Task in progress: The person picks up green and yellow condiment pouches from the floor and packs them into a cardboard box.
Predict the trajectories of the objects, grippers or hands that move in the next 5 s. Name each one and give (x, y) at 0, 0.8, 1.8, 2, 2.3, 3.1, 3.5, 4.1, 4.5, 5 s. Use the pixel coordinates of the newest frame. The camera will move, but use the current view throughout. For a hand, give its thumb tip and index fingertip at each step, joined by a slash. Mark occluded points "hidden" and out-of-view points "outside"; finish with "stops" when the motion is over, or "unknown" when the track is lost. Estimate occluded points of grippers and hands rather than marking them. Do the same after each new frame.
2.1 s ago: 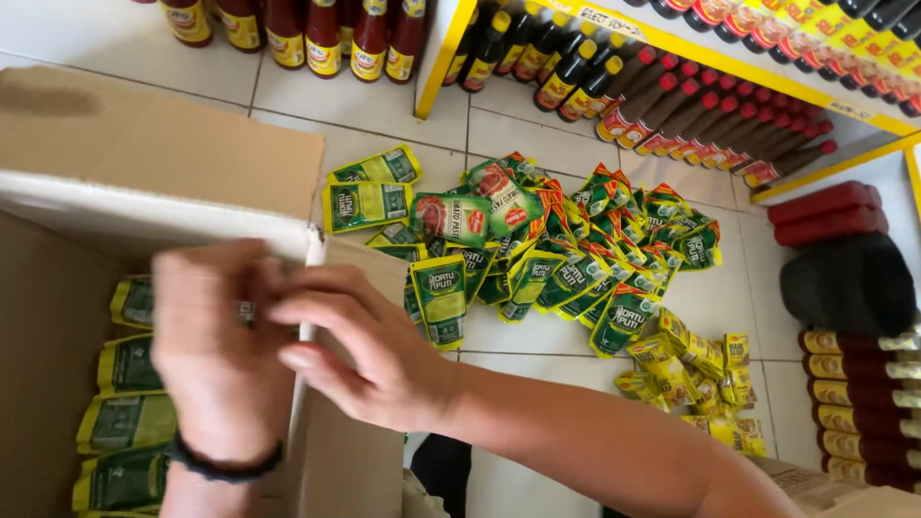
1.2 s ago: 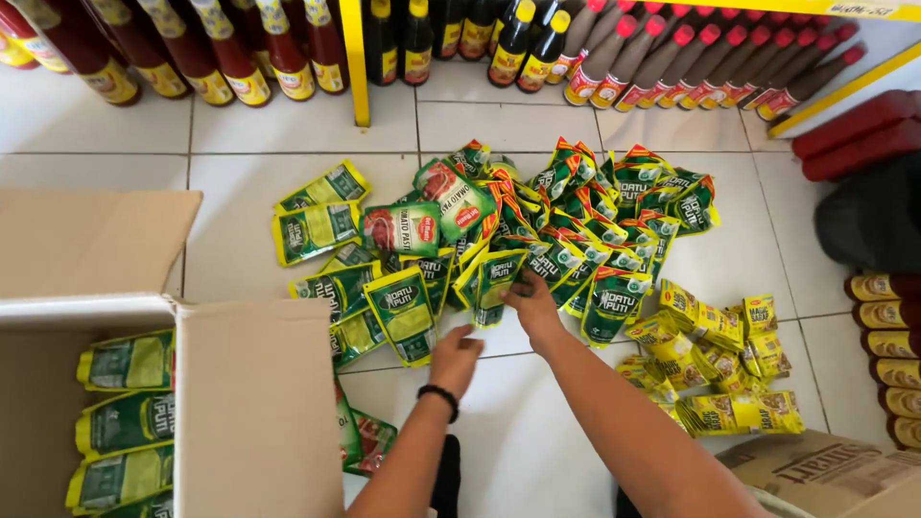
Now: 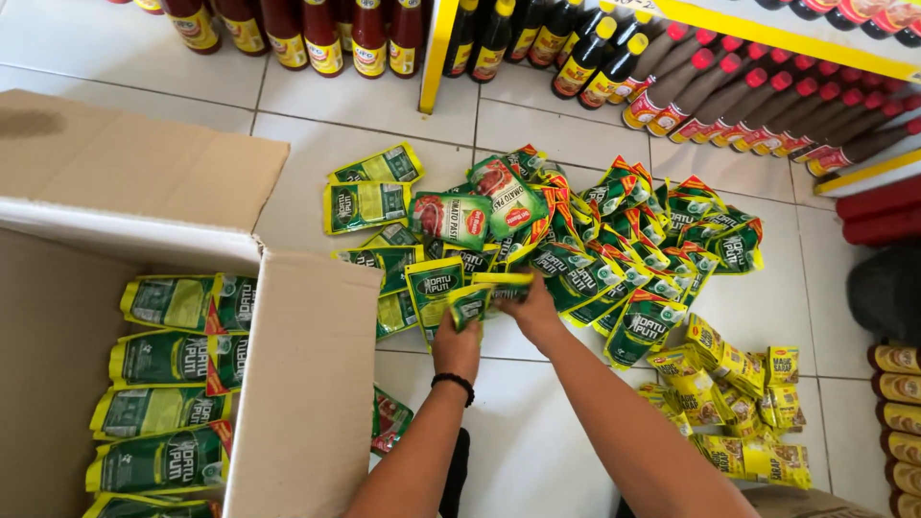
light green Datu Puti pouch: (469, 304) (497, 270) (117, 401) (135, 412) (182, 402) (207, 444) (203, 455) (211, 462) (230, 463) (230, 463)
light green Datu Puti pouch: (505, 286) (559, 247) (215, 352) (222, 376) (258, 386) (236, 390) (235, 405) stops
left hand: (475, 318)/(466, 310) (502, 278)/(450, 228) (145, 402)/(147, 380) (176, 415)/(167, 399) (217, 411)/(212, 404) (249, 419)/(256, 414) (281, 415)/(284, 387) (263, 497)/(277, 452) (278, 482)/(291, 441) outside/(260, 502)
right hand: (497, 302)/(515, 270) (534, 269)/(499, 265) (199, 382)/(191, 350) (215, 413)/(202, 382) (255, 433)/(253, 424) (239, 432)/(242, 425) (230, 442)/(243, 431) (232, 450)/(236, 443) (220, 456)/(229, 446) (249, 473)/(258, 445)

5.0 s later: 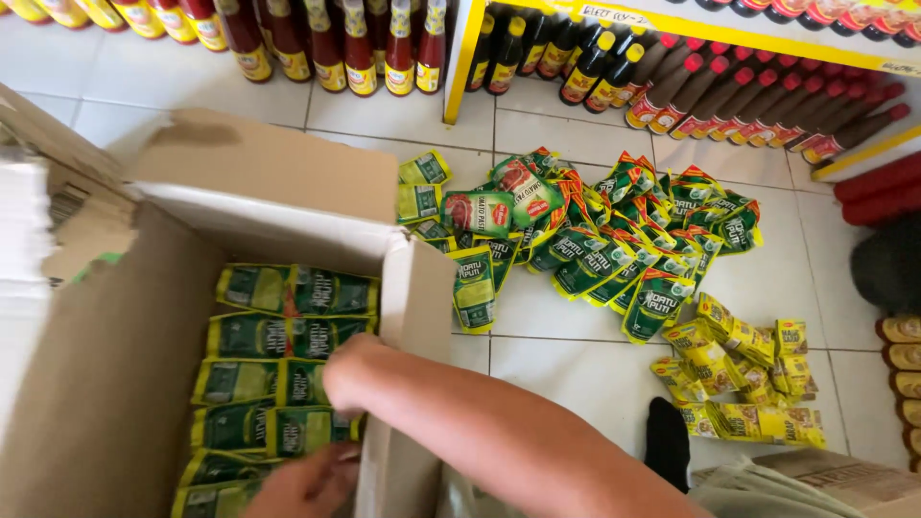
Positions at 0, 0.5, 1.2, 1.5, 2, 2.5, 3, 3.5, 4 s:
cardboard box: (237, 338) (225, 409) (222, 388) (238, 327) (273, 310) (235, 348) (243, 339) (232, 410) (232, 410)
dark green pouch with red stripe: (656, 305) (656, 305) (656, 305) (656, 305) (656, 305) (656, 305) (656, 305) (660, 306) (608, 338)
left hand: (343, 483)/(350, 449) (419, 517)/(394, 467) (377, 486)/(341, 438) (350, 412)/(328, 416) (423, 380)/(414, 365) (425, 426)/(418, 413) (465, 374)/(449, 327) (576, 388)/(571, 373) (597, 368)/(562, 316)
right hand: (351, 411)/(353, 393) (389, 409)/(390, 410) outside outside outside outside (638, 449)/(626, 449) (650, 315)/(681, 303) (608, 347)/(597, 337)

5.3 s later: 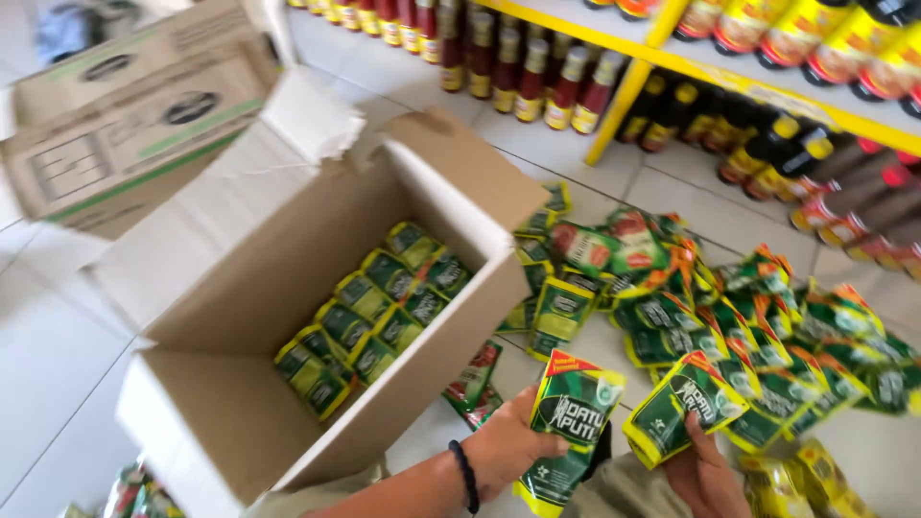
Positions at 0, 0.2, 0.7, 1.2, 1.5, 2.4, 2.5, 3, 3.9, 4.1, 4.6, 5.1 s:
dark green pouch with red stripe: (567, 429) (330, 450) (155, 385) (265, 330) (324, 351) (256, 361) (254, 370) (244, 366) (291, 397) (298, 402) (307, 408) (307, 408)
dark green pouch with red stripe: (682, 409) (593, 366) (302, 319) (333, 317) (365, 370) (335, 405) (343, 407) (350, 410) (339, 389) (339, 389) (345, 371) (335, 386)
left hand: (567, 449)/(576, 398) (480, 403)/(482, 340) (331, 324)/(324, 300) (351, 320)/(345, 310) (353, 337)/(352, 326) (347, 357)/(353, 338) (351, 368)/(349, 358) (358, 380)/(362, 374) (345, 377)/(342, 369) (362, 387)/(359, 379) (379, 404)/(372, 392) (377, 402)/(380, 390)
right hand: (692, 415)/(677, 392) (615, 389)/(605, 352) (332, 327)/(338, 303) (362, 350)/(367, 315) (349, 369)/(352, 348) (337, 366)/(344, 348) (339, 368)/(342, 350) (336, 368)/(342, 353) (330, 372)/(331, 355) (330, 372)/(333, 356) (331, 378)/(342, 364) (345, 372)/(353, 373)

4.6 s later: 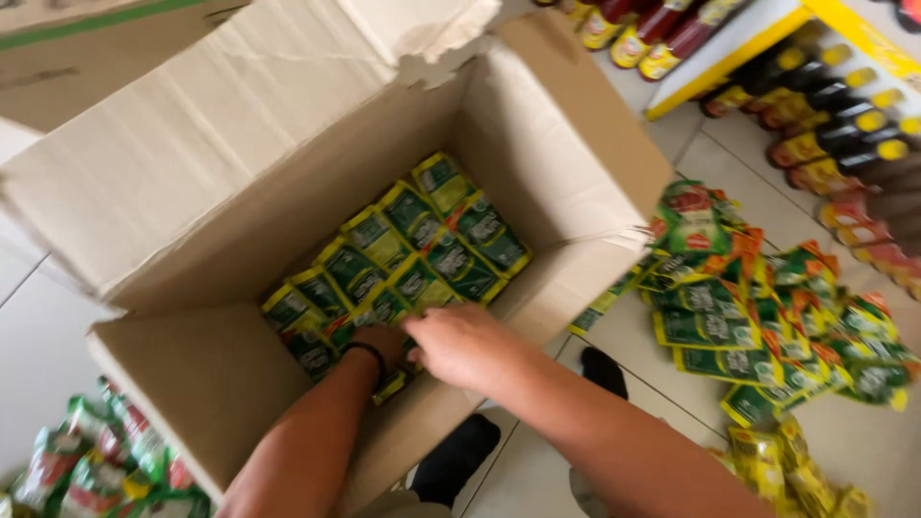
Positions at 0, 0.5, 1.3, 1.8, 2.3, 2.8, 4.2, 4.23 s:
dark green pouch with red stripe: (377, 319) (358, 332) (412, 330) stops
light green Datu Puti pouch: hidden (642, 311) (647, 303) (649, 299) (627, 330) (579, 373) (620, 366) (630, 367)
dark green pouch with red stripe: hidden hidden (647, 259) (647, 259) (647, 259) (647, 259) (655, 355) (663, 359)
left hand: (408, 358)/(396, 340) (402, 353)/(402, 337) (616, 396)/(621, 387) (581, 331)/(571, 328) (548, 304)/(537, 286) (563, 375)/(558, 360) (591, 342)/(578, 328) (599, 347)/(586, 331)
right hand: (411, 358)/(421, 339) (426, 350)/(432, 351) (652, 326)/(644, 328) (635, 313)/(659, 281) (621, 330)/(633, 306) (594, 307)/(585, 295) (635, 372)/(615, 356) (641, 373)/(619, 356)

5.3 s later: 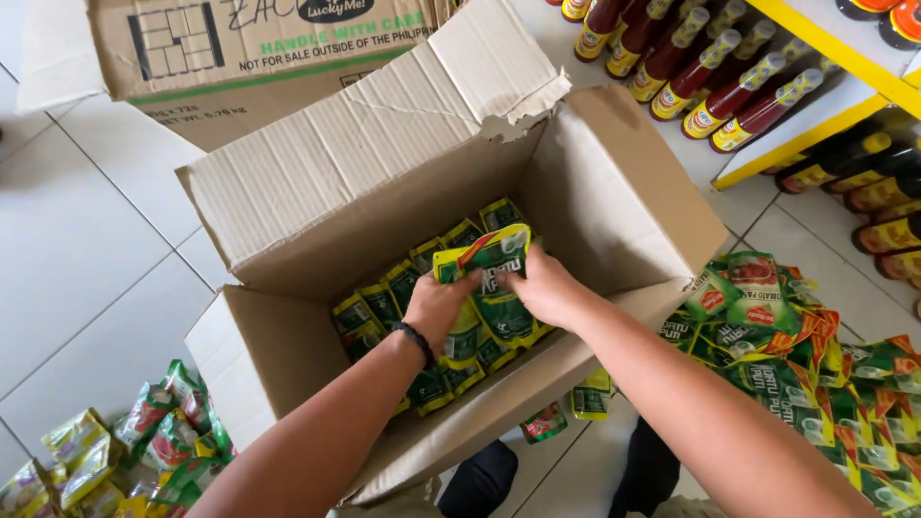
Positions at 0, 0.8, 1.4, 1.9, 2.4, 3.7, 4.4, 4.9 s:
light green Datu Puti pouch: (460, 309) (446, 325) (425, 361) (408, 350) (386, 320) stops
dark green pouch with red stripe: (499, 285) (482, 309) (459, 324) (449, 317) (448, 296) (427, 292) stops
left hand: (479, 273)/(480, 266) (467, 292)/(475, 281) (443, 313)/(423, 326) (422, 351)/(437, 304) (462, 363)/(475, 316) (492, 318)/(493, 310) (734, 402)/(728, 397) (667, 376)/(655, 353)
right hand: (498, 277)/(512, 246) (501, 294)/(513, 241) (503, 318)/(501, 277) (504, 320)/(502, 284) (501, 327)/(501, 302) (509, 318)/(512, 313) (721, 372)/(700, 368) (673, 372)/(690, 367)

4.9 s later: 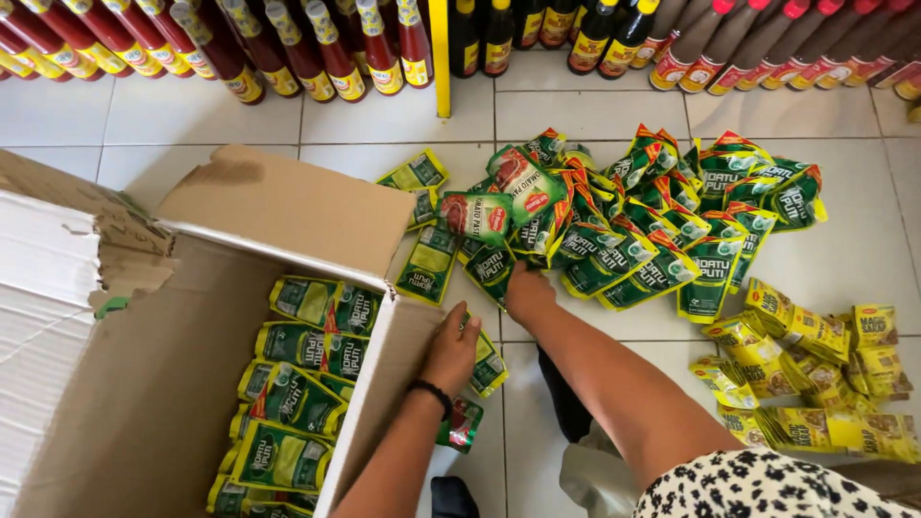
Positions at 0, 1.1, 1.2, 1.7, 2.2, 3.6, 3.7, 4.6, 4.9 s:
light green Datu Puti pouch: (485, 364) (466, 381) (468, 383) (478, 383) (499, 348) (303, 370) (281, 369) (241, 355) (260, 363)
green and yellow Datu Puti pouch: (491, 269) (464, 335) (463, 338) (507, 332) (531, 301) (257, 346) (267, 339) (281, 314) (294, 302)
left hand: (477, 321)/(464, 304) (460, 375)/(442, 375) (461, 374)/(441, 376) (477, 378)/(466, 356) (514, 356)/(499, 325) (278, 362)/(258, 367) (270, 362)/(242, 365) (310, 382)/(334, 345) (335, 366)/(347, 326)
right hand: (509, 289)/(518, 274) (472, 359)/(487, 338) (472, 366)/(480, 352) (526, 343)/(500, 326) (549, 311)/(517, 294) (292, 369)/(256, 309) (308, 361)/(274, 306) (358, 350)/(345, 338) (341, 349)/(334, 342)

